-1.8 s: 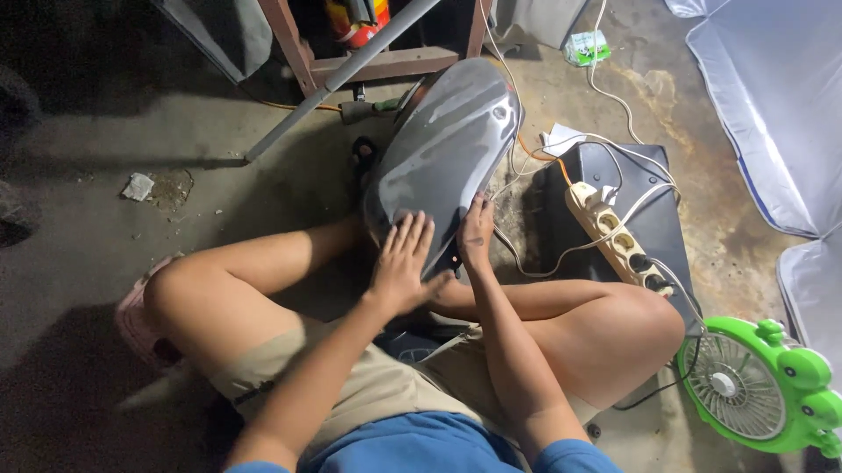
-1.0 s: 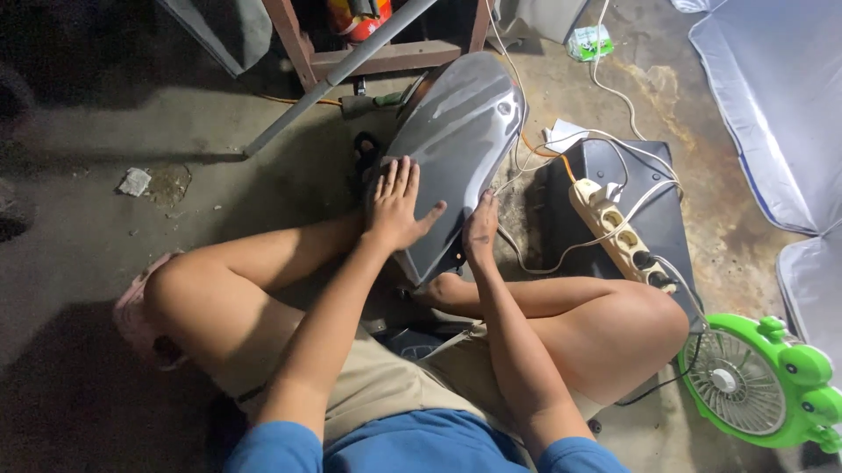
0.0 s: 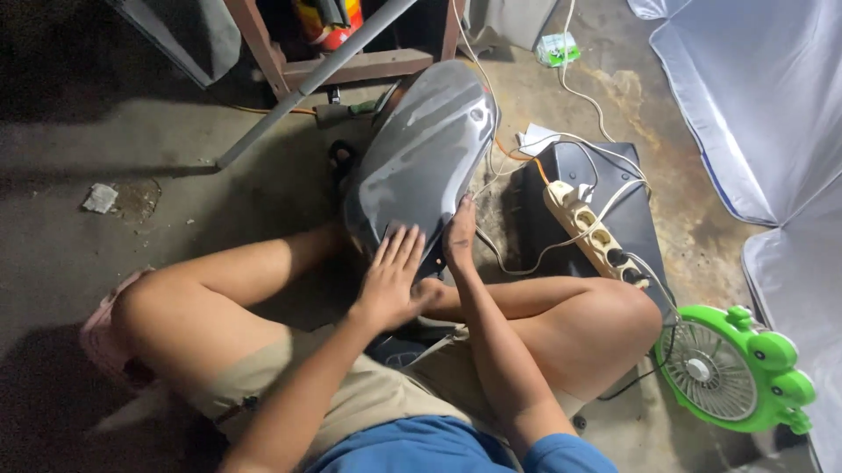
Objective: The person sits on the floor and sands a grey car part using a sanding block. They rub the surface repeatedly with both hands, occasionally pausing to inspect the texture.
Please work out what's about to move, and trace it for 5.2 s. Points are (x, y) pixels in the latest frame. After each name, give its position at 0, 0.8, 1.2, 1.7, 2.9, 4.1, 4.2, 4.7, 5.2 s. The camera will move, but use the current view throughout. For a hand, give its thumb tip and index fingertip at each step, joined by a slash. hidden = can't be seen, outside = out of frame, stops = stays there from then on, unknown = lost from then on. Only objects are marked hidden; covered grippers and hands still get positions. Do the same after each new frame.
small dark sanding pad: (399, 235) (409, 195) (412, 198) (418, 196) (411, 197) (402, 218) (402, 219) (402, 217) (404, 203)
left hand: (441, 295)/(423, 235) (459, 245)/(432, 193) (465, 259)/(433, 200) (467, 257)/(441, 200) (462, 241)/(435, 192) (459, 267)/(424, 215) (459, 267)/(423, 216) (460, 264)/(424, 214) (455, 249)/(427, 198)
right hand: (444, 209)/(465, 193) (459, 197)/(449, 207) (468, 200)/(458, 208) (472, 205)/(467, 214) (469, 201)/(459, 213) (467, 201)/(459, 206) (465, 201)/(458, 206) (465, 198)/(456, 203) (465, 199)/(454, 213)

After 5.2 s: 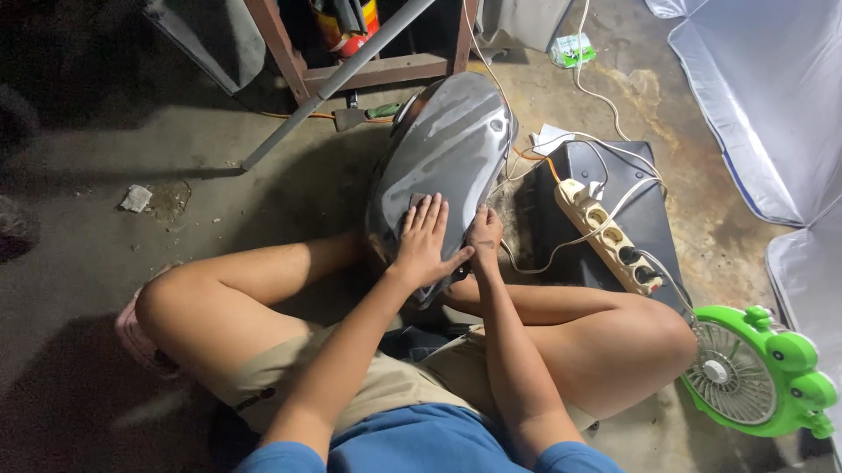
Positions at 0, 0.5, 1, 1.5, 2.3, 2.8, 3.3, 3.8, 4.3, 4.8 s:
small dark sanding pad: (422, 208) (425, 195) (423, 193) (426, 226) (404, 178) (393, 183) (408, 204) (417, 221) (414, 236) (425, 225)
left hand: (473, 254)/(445, 203) (475, 240)/(448, 191) (469, 239)/(447, 191) (466, 270)/(452, 223) (453, 216)/(424, 173) (444, 221)/(413, 178) (457, 244)/(428, 196) (463, 272)/(439, 217) (462, 294)/(438, 235) (471, 280)/(449, 222)

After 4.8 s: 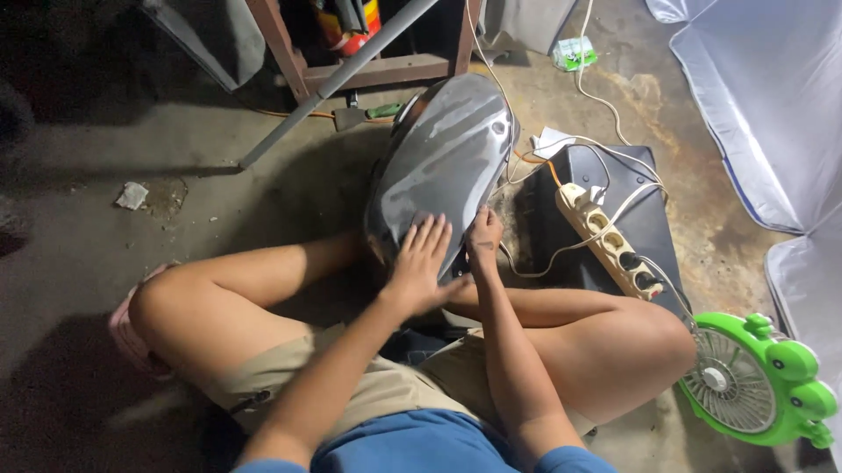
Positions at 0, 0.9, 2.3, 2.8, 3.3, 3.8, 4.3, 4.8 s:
small dark sanding pad: (425, 229) (428, 222) (409, 218) (389, 196) (380, 197) (390, 205) (403, 226) (411, 237)
left hand: (471, 284)/(450, 226) (476, 272)/(452, 220) (462, 266)/(432, 214) (440, 240)/(410, 193) (430, 229)/(400, 187) (440, 244)/(411, 198) (451, 271)/(426, 221) (458, 293)/(435, 236)

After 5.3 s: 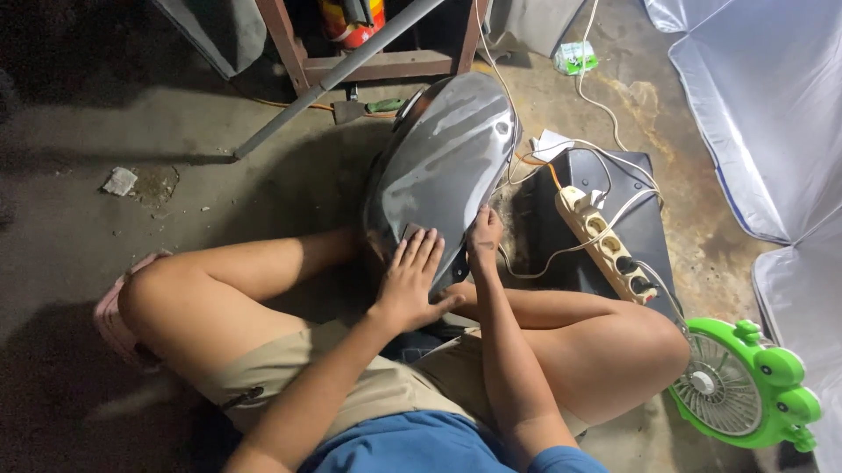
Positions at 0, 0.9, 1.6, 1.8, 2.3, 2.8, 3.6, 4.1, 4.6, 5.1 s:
small dark sanding pad: (417, 238) (429, 200) (416, 203) (413, 244) (419, 219) (432, 197) (434, 217) (445, 198) (429, 224) (418, 232)
left hand: (464, 304)/(442, 241) (478, 247)/(453, 197) (466, 253)/(440, 202) (462, 309)/(438, 246) (469, 271)/(443, 215) (479, 246)/(455, 195) (483, 275)/(458, 217) (491, 250)/(471, 200) (471, 275)/(456, 222) (458, 296)/(443, 235)

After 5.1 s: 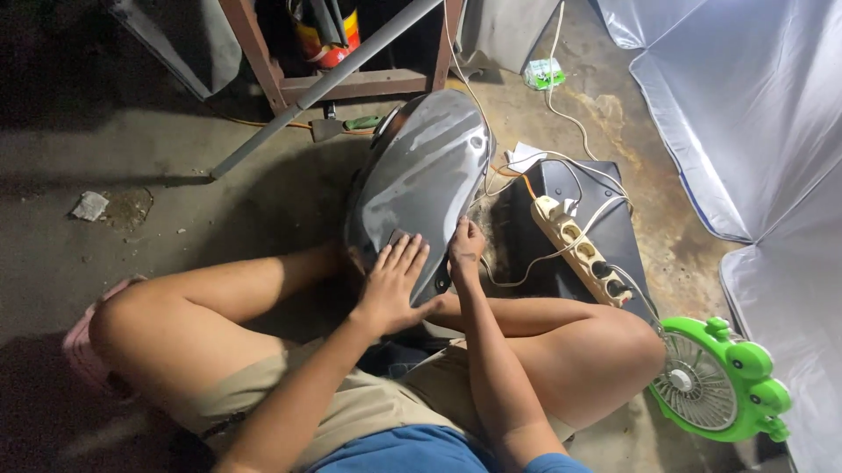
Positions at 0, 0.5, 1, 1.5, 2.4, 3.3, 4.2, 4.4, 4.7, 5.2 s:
small dark sanding pad: (401, 244) (397, 245) (396, 216) (391, 182) (398, 253) (399, 208) (390, 240) (389, 203) (389, 252) (407, 243)
left hand: (444, 306)/(426, 246) (443, 303)/(421, 242) (443, 263)/(416, 212) (439, 224)/(411, 175) (445, 309)/(422, 251) (445, 251)/(419, 202) (438, 295)/(414, 237) (438, 247)/(410, 199) (439, 309)/(413, 250) (452, 300)/(431, 243)

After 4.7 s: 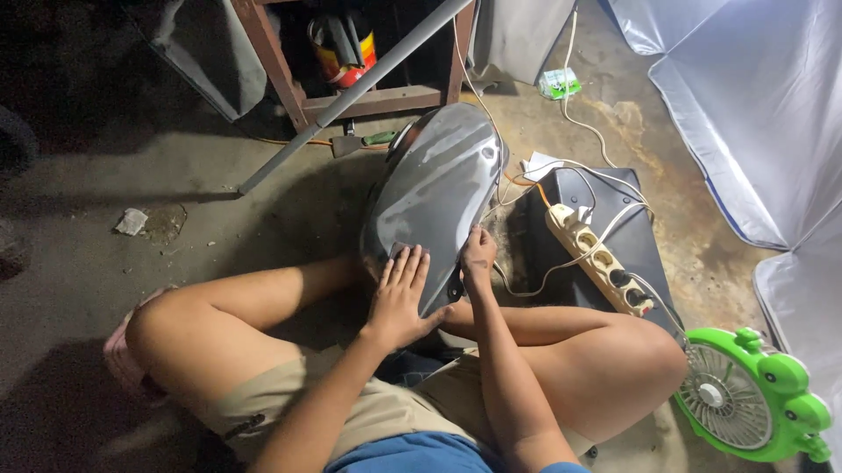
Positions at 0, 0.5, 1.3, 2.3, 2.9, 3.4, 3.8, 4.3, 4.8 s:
grey metal fuel tank: (432, 202) (431, 202) (431, 196) (435, 188) (438, 185) (400, 177) (394, 184) (388, 188) (414, 196)
small dark sanding pad: (404, 258) (421, 249) (414, 253) (430, 241) (433, 218) (407, 245) (390, 248) (410, 229) (441, 222)
left hand: (453, 314)/(428, 256) (466, 305)/(445, 249) (458, 312)/(438, 254) (469, 297)/(454, 241) (472, 271)/(456, 219) (420, 250)/(404, 208) (284, 135)/(327, 130) (329, 165)/(340, 161) (377, 199)/(372, 185)
right hand: (476, 225)/(464, 237) (477, 225)/(465, 236) (476, 221)/(465, 235) (479, 219)/(466, 230) (481, 217)/(467, 227) (446, 224)/(446, 202) (363, 280)/(393, 244) (379, 262)/(404, 218) (403, 253)/(436, 210)

